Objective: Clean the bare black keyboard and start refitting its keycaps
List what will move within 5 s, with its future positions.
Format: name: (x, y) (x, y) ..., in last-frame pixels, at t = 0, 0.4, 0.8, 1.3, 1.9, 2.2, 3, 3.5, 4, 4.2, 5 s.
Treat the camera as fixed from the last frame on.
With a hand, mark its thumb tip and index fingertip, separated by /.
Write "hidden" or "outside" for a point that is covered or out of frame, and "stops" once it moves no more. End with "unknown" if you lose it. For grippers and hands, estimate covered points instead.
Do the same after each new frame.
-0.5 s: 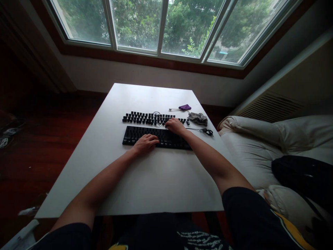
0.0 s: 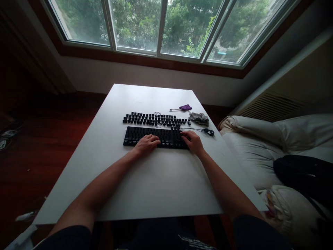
black keycap: (182, 136) (180, 141) (180, 142) (183, 143) (181, 145) (180, 147) hidden hidden hidden hidden hidden
black keycap: (172, 128) (172, 128) (172, 128) (172, 128) (172, 128) (172, 128) (174, 129) (171, 127) (173, 127) (181, 130) (188, 141)
right hand: (183, 137)/(181, 134) (182, 142)/(180, 139) (181, 144)/(179, 142) (185, 143)/(181, 142) (183, 145)/(178, 146) (182, 147)/(178, 148) (174, 129)/(175, 128) (171, 128)/(171, 129) (173, 128)/(173, 127) (182, 130)/(182, 129) (189, 143)/(188, 144)

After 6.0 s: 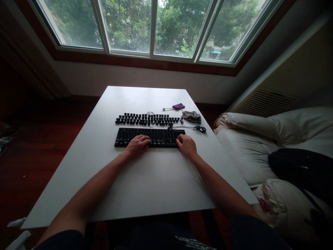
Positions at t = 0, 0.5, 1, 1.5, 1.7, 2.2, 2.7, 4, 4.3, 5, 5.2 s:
black keycap: (169, 128) (169, 128) (169, 128) (169, 128) (169, 128) (168, 127) (166, 126) (165, 128) (164, 132) (166, 135) (167, 136)
right hand: (178, 139)/(179, 141) (177, 139)/(177, 141) (176, 140)/(177, 142) (176, 130)/(176, 132) (173, 127)/(173, 128) (168, 127)/(169, 127) (166, 126)/(168, 127) (165, 129)/(164, 128) (165, 133)/(164, 131) (166, 136)/(165, 134) (167, 138)/(166, 135)

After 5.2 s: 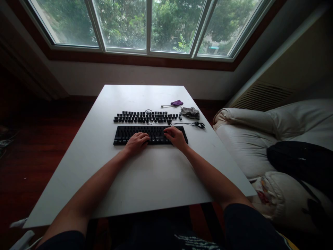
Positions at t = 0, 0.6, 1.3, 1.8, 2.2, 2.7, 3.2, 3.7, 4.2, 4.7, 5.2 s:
black keycap: (165, 132) (183, 135) (181, 135) (180, 135) (180, 136) (179, 135) (179, 137) (180, 138) (178, 140) hidden hidden
right hand: (165, 134)/(165, 132) (184, 137)/(183, 135) (182, 138)/(181, 137) (181, 137)/(180, 136) (181, 138)/(179, 137) (181, 138)/(179, 138) (180, 138)/(178, 139) (183, 142)/(178, 136) (182, 144)/(176, 140) (177, 131)/(175, 130) (169, 124)/(170, 123)

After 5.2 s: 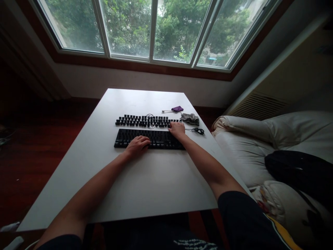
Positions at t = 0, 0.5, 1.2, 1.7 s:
black keycap: (170, 126) (169, 126) (173, 130) (184, 141)
right hand: (170, 129)/(171, 128) (170, 128)/(171, 128) (175, 131)/(174, 130) (185, 143)/(184, 143)

